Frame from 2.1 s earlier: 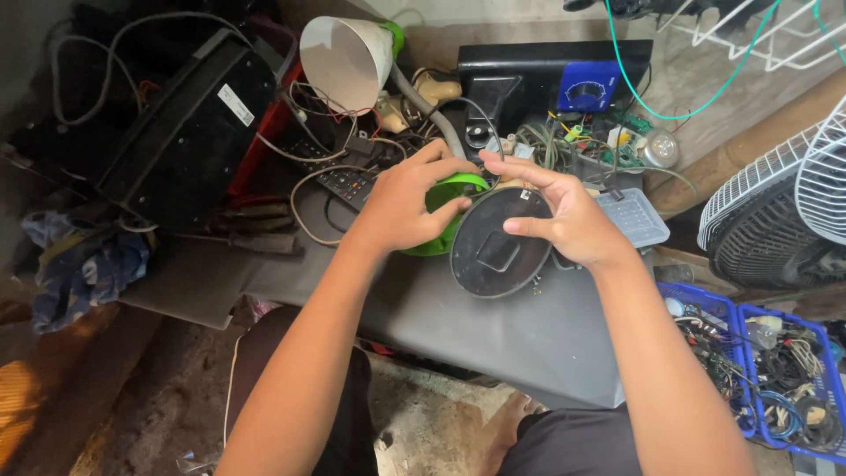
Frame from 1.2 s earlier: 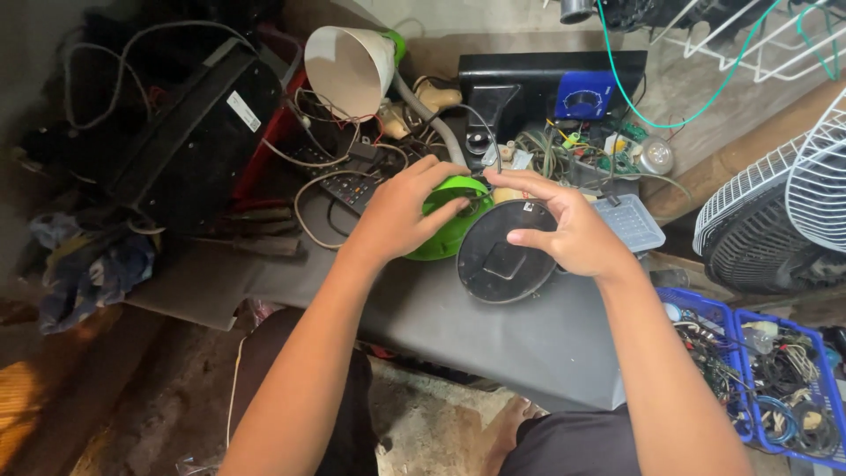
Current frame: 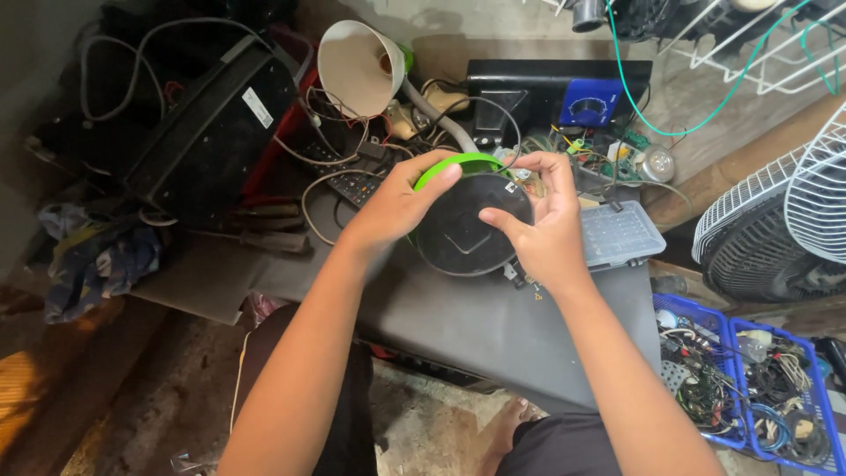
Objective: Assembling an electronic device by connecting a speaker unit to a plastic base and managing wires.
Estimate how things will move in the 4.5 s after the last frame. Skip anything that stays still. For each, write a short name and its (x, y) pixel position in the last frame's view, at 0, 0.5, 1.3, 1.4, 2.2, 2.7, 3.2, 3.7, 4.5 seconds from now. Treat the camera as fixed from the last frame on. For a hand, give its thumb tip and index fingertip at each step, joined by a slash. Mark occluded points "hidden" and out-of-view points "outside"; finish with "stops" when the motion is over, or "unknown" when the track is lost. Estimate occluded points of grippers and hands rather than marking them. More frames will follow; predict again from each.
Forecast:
round black base cover: (471, 225) (464, 221) (463, 213) (463, 213) (462, 208) (460, 202) (463, 204) (456, 205) (452, 211)
left hand: (466, 168)/(482, 166) (400, 134)/(478, 167) (396, 136)/(467, 167) (390, 135)/(469, 166) (464, 232)/(473, 168) (466, 229)/(471, 172) (467, 227)/(472, 175) (468, 226)/(468, 185) (452, 236)/(458, 196)
right hand: (485, 206)/(524, 165) (473, 206)/(504, 161) (474, 200)/(501, 150) (474, 199)/(499, 152) (464, 194)/(505, 160) (510, 157)/(521, 147) (513, 151)/(507, 157) (485, 181)/(494, 163) (473, 195)/(488, 175)

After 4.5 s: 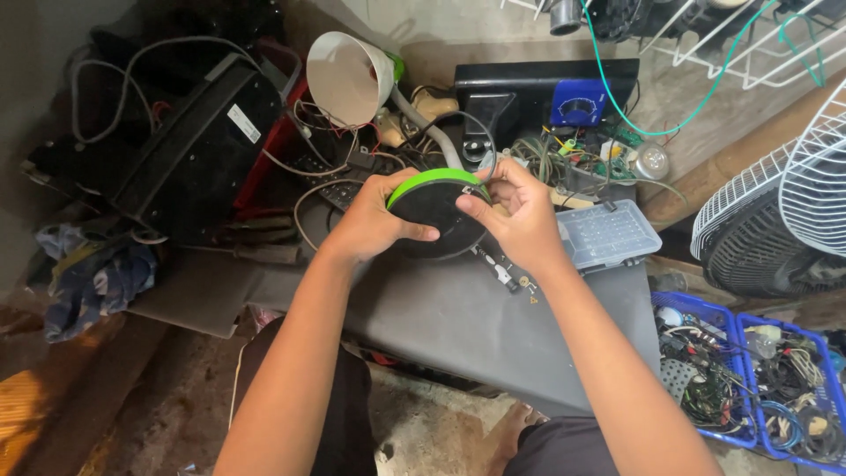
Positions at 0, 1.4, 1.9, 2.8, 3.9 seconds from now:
green gooseneck desk lamp: (434, 177) (432, 167) (436, 164) (442, 161) (443, 157)
left hand: (440, 244)/(444, 203) (456, 235)/(447, 185) (468, 229)/(455, 183) (444, 173)/(443, 174) (445, 167)/(443, 169)
right hand: (460, 202)/(475, 181) (478, 189)/(478, 179) (474, 196)/(473, 181) (488, 179)/(482, 176) (493, 198)/(485, 176)

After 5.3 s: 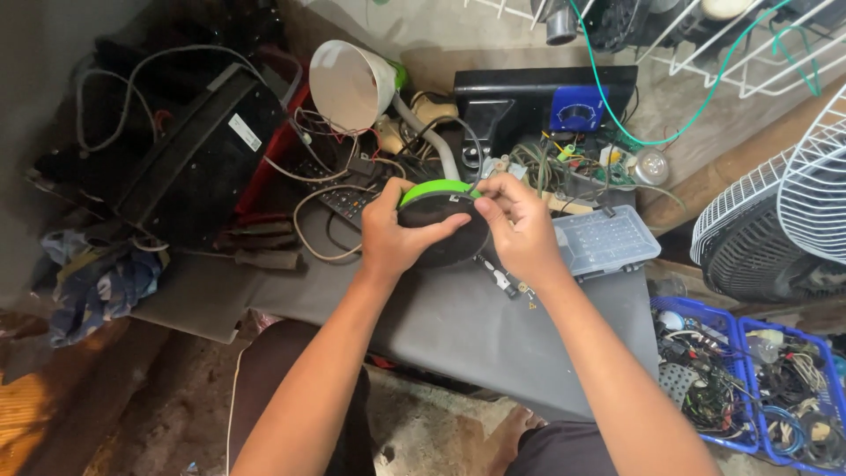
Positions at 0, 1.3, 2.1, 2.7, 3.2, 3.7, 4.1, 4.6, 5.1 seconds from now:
green gooseneck desk lamp: (436, 188) (441, 198) (437, 201) (433, 203) (433, 203) (440, 199) (456, 197) (461, 198) (441, 229)
round black base cover: (442, 229) (445, 232) (441, 235) (439, 238) (438, 238) (445, 237) (458, 240) (458, 243) (493, 244)
left hand: (461, 221)/(419, 201) (429, 203)/(417, 210) (437, 212)/(411, 216) (433, 215)/(404, 219) (426, 209)/(404, 224) (444, 205)/(414, 216) (454, 194)/(460, 207) (445, 192)/(466, 208) (435, 191)/(448, 215)
right hand: (481, 195)/(479, 194) (468, 207)/(466, 206) (453, 225)/(461, 207) (470, 213)/(468, 208) (463, 242)/(457, 213) (468, 226)/(486, 216) (493, 207)/(495, 205) (501, 215)/(501, 212) (547, 204)/(542, 197)

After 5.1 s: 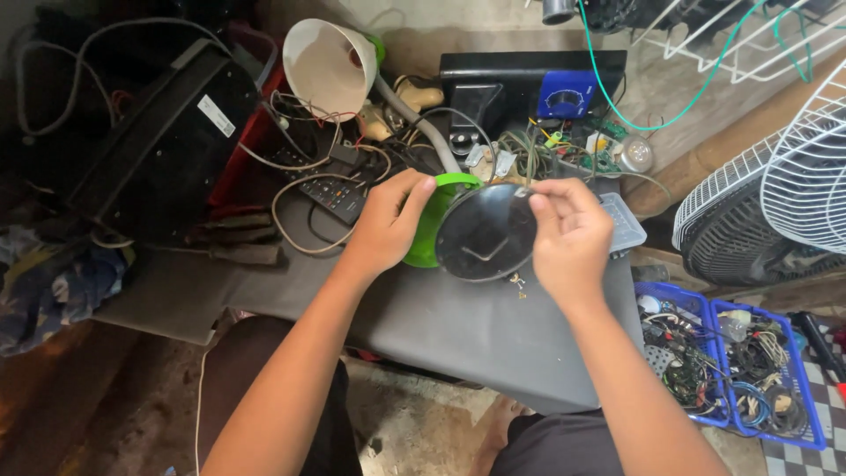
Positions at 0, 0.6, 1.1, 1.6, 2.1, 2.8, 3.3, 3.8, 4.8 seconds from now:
green gooseneck desk lamp: (434, 218) (440, 200) (438, 202) (438, 206) (439, 205) (439, 204) (433, 209) (443, 210) (436, 202)
round black base cover: (486, 233) (524, 199) (525, 218) (488, 279) (490, 286) (499, 304) stops
beige weight disc: hidden (432, 250) (432, 250) (432, 250) (432, 250) (432, 250) (470, 239) (492, 290) (489, 286)
left hand: (427, 178)/(440, 204) (425, 164)/(435, 172) (445, 228)/(438, 185) (419, 248)/(411, 207) (412, 244)/(401, 200) (429, 246)/(427, 213) (418, 203)/(422, 217) (417, 180)/(435, 174) (408, 163)/(430, 164)
right hand: (542, 192)/(537, 184) (561, 193)/(558, 187) (572, 194)/(571, 188) (517, 235)/(513, 231) (507, 236)/(513, 229) (448, 251)/(468, 223) (487, 237)/(497, 214) (498, 273)/(496, 261) (467, 171)/(473, 150)

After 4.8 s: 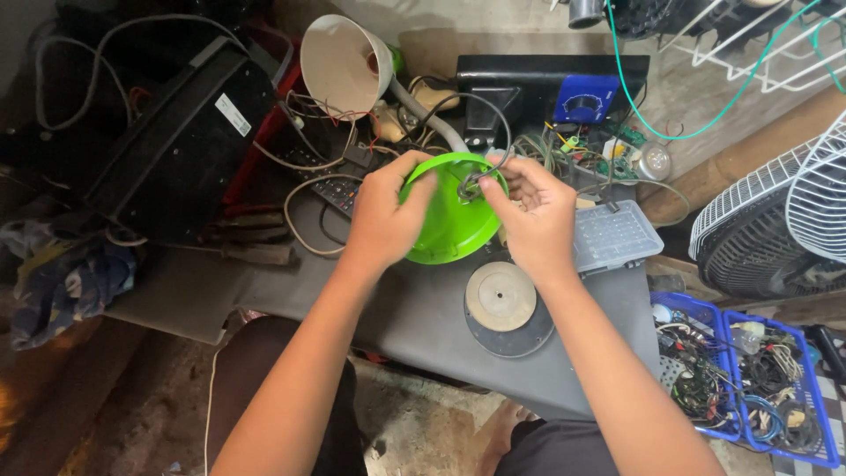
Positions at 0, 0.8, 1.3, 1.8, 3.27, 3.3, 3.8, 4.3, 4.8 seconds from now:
green gooseneck desk lamp: (451, 209) (460, 213) (454, 214) (451, 216) (461, 228) (460, 228) (461, 228) (457, 228) (452, 230)
left hand: (425, 170)/(447, 170) (459, 181)/(454, 176) (455, 191)/(454, 178) (451, 193)/(448, 175) (470, 192)/(465, 179) (470, 192)/(465, 178) (467, 193)/(463, 177) (469, 195)/(464, 177) (451, 207)/(451, 180)
right hand: (483, 178)/(490, 157) (509, 160)/(493, 161) (505, 158)/(492, 167) (501, 158)/(485, 174) (561, 234)/(563, 218) (568, 236)/(568, 218) (554, 242)/(557, 217) (518, 270)/(534, 256) (496, 282)/(538, 252)

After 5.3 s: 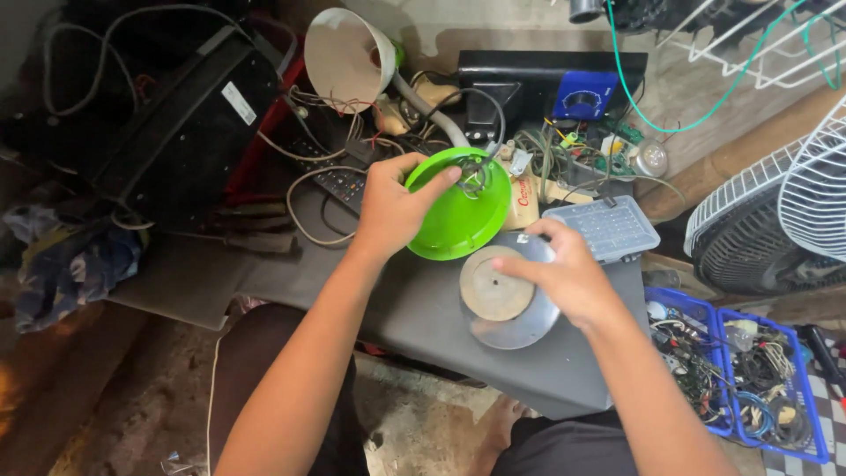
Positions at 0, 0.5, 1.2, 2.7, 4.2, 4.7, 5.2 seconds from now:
round black base cover: (516, 294) (551, 251) (571, 244) (524, 243) (492, 237) (487, 231) (488, 229)
beige weight disc: (496, 282) (549, 236) (571, 231) (523, 243) (595, 196) (581, 206) (587, 219)
left hand: (456, 171)/(448, 177) (454, 166)/(444, 173) (452, 176)/(443, 175) (509, 305)/(529, 175) (471, 305)/(494, 157) (453, 263)/(508, 211) (466, 268)/(522, 215)
right hand: (502, 261)/(525, 238) (563, 213)/(571, 199) (586, 216)/(598, 203) (501, 252)/(528, 202) (576, 215)/(614, 158) (540, 240)/(602, 164) (602, 248)/(600, 153)

